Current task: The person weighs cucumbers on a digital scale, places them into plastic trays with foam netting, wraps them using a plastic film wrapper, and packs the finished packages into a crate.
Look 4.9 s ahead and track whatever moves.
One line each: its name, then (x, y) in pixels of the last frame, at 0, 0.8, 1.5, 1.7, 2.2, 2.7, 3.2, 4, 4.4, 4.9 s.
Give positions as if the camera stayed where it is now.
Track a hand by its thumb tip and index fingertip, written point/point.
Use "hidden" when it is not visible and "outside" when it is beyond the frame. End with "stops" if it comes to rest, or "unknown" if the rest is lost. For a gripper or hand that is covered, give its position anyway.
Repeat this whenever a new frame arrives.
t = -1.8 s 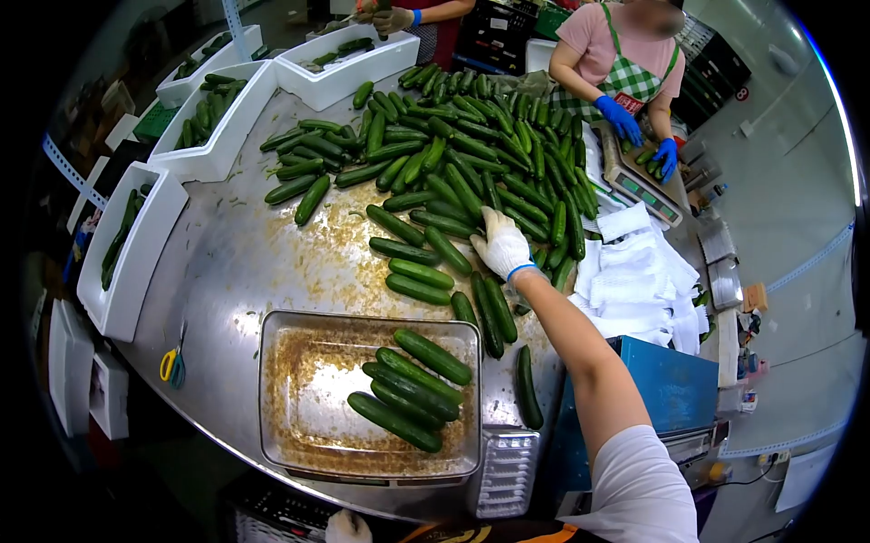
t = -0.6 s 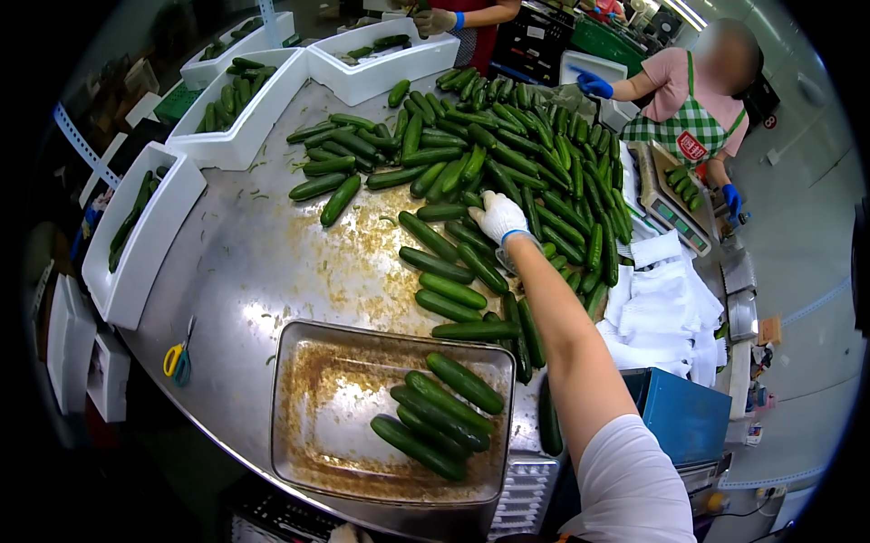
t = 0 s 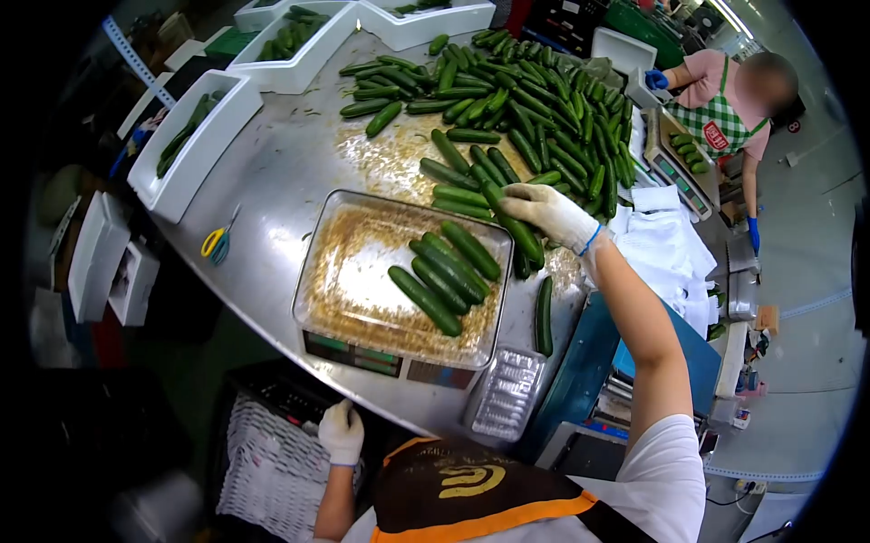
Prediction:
long dark green cucumber: (424, 300) (424, 300) (421, 312) (417, 318) (212, 298) (283, 265) (337, 269) (338, 271) (331, 282) (331, 282)
bright green cucumber: (511, 221) (469, 254) (460, 251) (470, 252) (470, 252) (470, 252) (470, 252) (470, 252) (480, 259) (494, 349)
left hand: (351, 410)/(349, 404) (347, 402)/(345, 396) (413, 329)/(426, 312) (398, 322)/(405, 306) (203, 299)/(214, 289) (293, 282)/(286, 282) (343, 284)/(323, 275) (342, 290)/(319, 256) (377, 317)/(349, 278) (492, 381)/(481, 353)
right hand: (501, 208)/(500, 201) (487, 258)/(492, 242) (473, 260)/(481, 241) (528, 254)/(529, 239) (563, 311)/(556, 296) (498, 392)/(501, 374) (489, 443)/(497, 436) (507, 315)/(518, 291) (499, 293)/(508, 275) (505, 363)/(518, 321)

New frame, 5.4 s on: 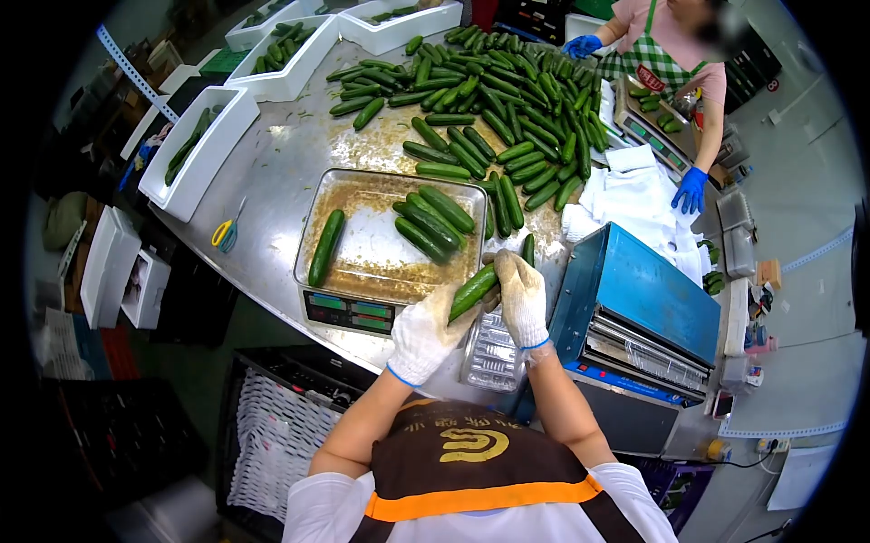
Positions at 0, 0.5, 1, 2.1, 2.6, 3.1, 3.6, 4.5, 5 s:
bright green cucumber: (473, 291) (472, 293) (471, 296) (410, 346) (369, 366) (228, 370) (105, 322) hidden hidden
left hand: (473, 311)/(458, 287) (472, 312)/(458, 288) (474, 319)/(459, 289) (410, 367)/(415, 337) (370, 373)/(381, 357) (240, 373)/(248, 371) (143, 292)/(158, 289) (280, 283)/(277, 280) (292, 277)/(280, 277)
right hand: (501, 255)/(484, 259) (485, 268)/(488, 256) (475, 283)/(482, 267) (448, 286)/(443, 294) (407, 312)/(405, 315) (414, 315)/(413, 309) (424, 327)/(419, 320) (496, 345)/(494, 331) (527, 241)/(525, 234)

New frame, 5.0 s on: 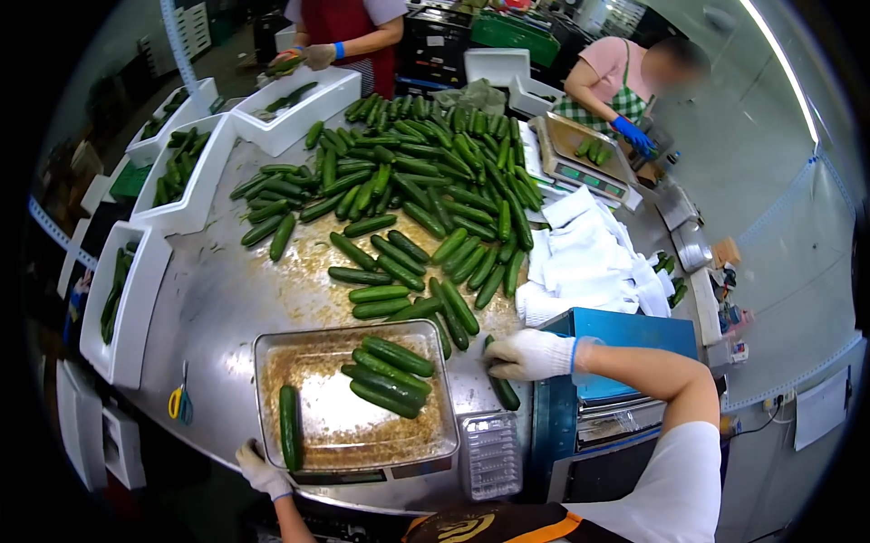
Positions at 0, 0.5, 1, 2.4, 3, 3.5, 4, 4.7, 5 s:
long dark green cucumber: (290, 426) (290, 426) (290, 426) (290, 426) (290, 426) (290, 426) (286, 418) (234, 478) (252, 465)
thick dark green cucumber: hidden hidden hidden (463, 267) (430, 260) (381, 331) (396, 360) stops
left hand: (263, 442)/(251, 442) (268, 446)/(250, 442) (267, 446)/(249, 442) (259, 446)/(252, 443) (259, 446)/(252, 443) (244, 444)/(242, 441) (298, 430)/(268, 418) (244, 491)/(224, 474) (266, 483)/(245, 466)
right hand: (495, 374)/(490, 361) (501, 258)/(503, 254) (495, 251)/(497, 249) (472, 275)/(482, 273) (408, 244)/(412, 254) (398, 346)/(397, 328) (483, 397)/(481, 374) (494, 504)/(497, 489) (502, 501)/(506, 490)

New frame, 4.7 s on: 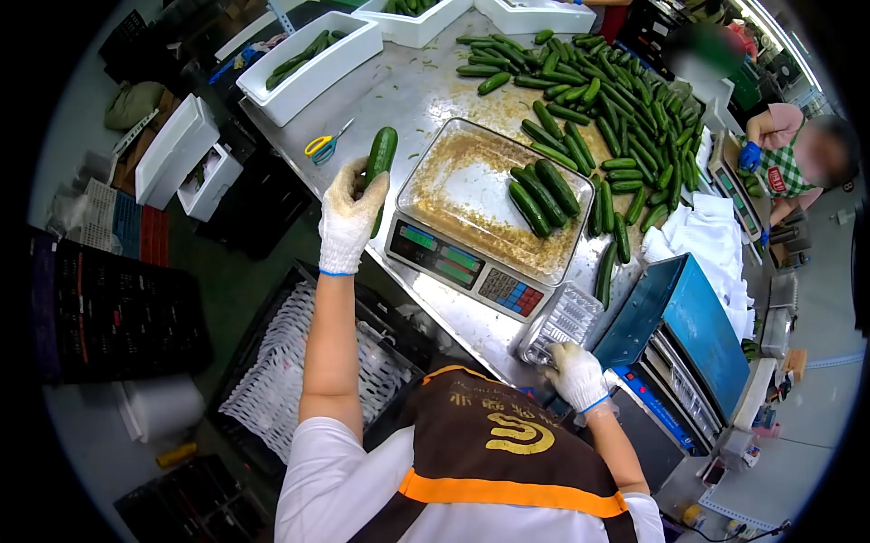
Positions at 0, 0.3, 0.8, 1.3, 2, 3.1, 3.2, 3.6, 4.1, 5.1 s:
long dark green cucumber: (378, 170) (404, 171) (441, 187) (447, 181) (454, 181) (562, 301) (603, 267) (603, 236) stops
smooth green cucumber: hidden hidden hidden hidden hidden hidden hidden hidden (560, 109) (532, 229)
left hand: (385, 175)/(372, 161) (410, 183)/(398, 166) (442, 197)/(432, 181) (451, 189)/(440, 177) (458, 191)/(447, 177) (537, 315)/(538, 305) (507, 286)/(509, 283) (413, 214)/(418, 217) (415, 215)/(418, 213) (501, 227)/(500, 215)
right hand: (543, 368)/(554, 357) (546, 376)/(556, 369) (552, 377)/(557, 377) (548, 383)/(554, 377) (727, 345)/(730, 346) (597, 303)/(589, 287) (620, 273)/(615, 266) (610, 209)/(606, 206) (563, 115)/(561, 105) (560, 243)/(557, 221)

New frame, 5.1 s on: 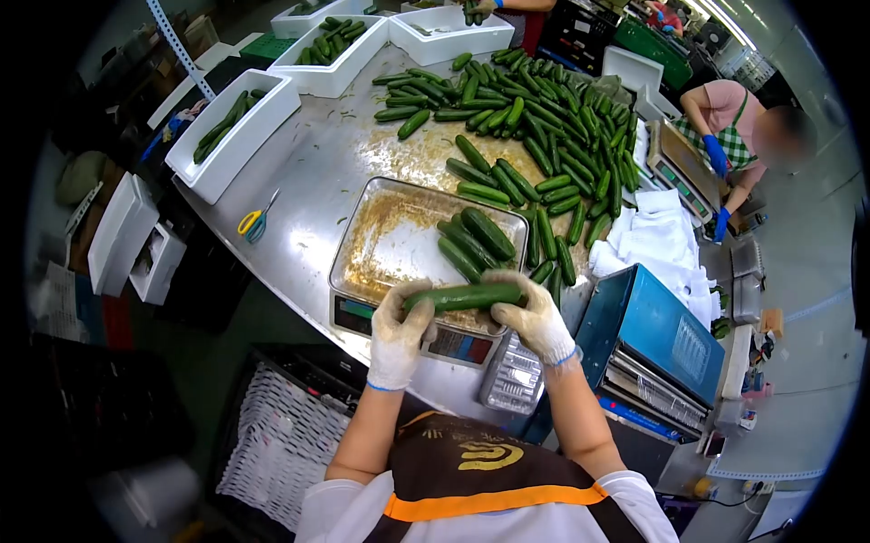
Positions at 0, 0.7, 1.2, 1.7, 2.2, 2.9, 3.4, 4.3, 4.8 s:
thick dark green cucumber: (488, 233) (488, 233) (488, 233) (488, 233) (488, 232) (528, 248) (483, 247) stops
slender dark green cucumber: (468, 246) (468, 246) (478, 249) (500, 255) (467, 260) stops
light green cucumber: (476, 239) (476, 239) (476, 239) (476, 239) (476, 239) (483, 250) (395, 203) (522, 346) (551, 261)
left hand: (429, 304)/(428, 289) (399, 329)/(388, 306) (399, 324)/(396, 310) (397, 242)/(397, 233) (376, 222)/(378, 214) (466, 244)/(470, 205) (380, 206)/(369, 176) (497, 386)/(484, 367) (473, 377)/(473, 368)
right hand: (492, 308)/(487, 281) (487, 299)/(501, 279) (508, 266)/(511, 267) (528, 284)/(528, 282) (505, 262)/(527, 240) (538, 269)/(539, 265) (511, 265)/(527, 243) (512, 362)/(510, 343) (546, 284)/(561, 278)

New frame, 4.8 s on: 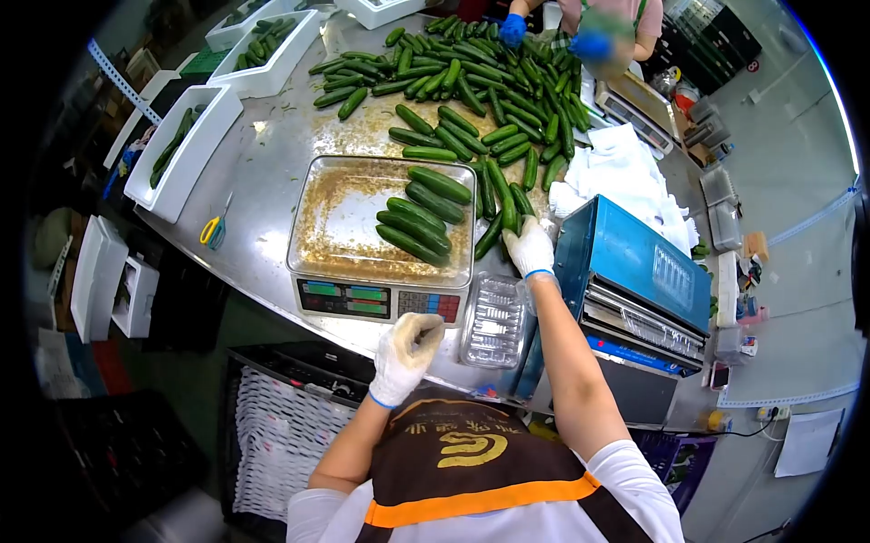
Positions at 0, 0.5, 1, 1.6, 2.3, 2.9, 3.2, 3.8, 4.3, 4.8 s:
smooth green cucumber: (411, 246) (413, 251) (412, 267) stops
light green cucumber: (507, 208) (510, 235) stops
dark green cucumber: (415, 231) (414, 233) (411, 248) stops
white foam net sleeve: hidden hidden hidden (702, 247) (715, 210) (663, 339) (666, 343) (686, 267) (680, 271) (664, 276)
left hand: (439, 332)/(437, 322) (397, 233)/(381, 206) (388, 247)/(375, 218) (528, 321)/(529, 295) (650, 321)/(659, 298) (680, 328)/(669, 320) (648, 324)/(632, 326) (670, 317)/(666, 301) (669, 298)/(671, 293) (662, 309)/(651, 299)
right hand: (505, 229)/(520, 222) (431, 255)/(440, 229) (495, 258)/(504, 236) (713, 254)/(711, 252) (730, 233)/(724, 229) (684, 345)/(672, 333) (717, 329)/(700, 324) (692, 288)/(694, 281) (702, 284)/(704, 272) (681, 304)/(679, 293)

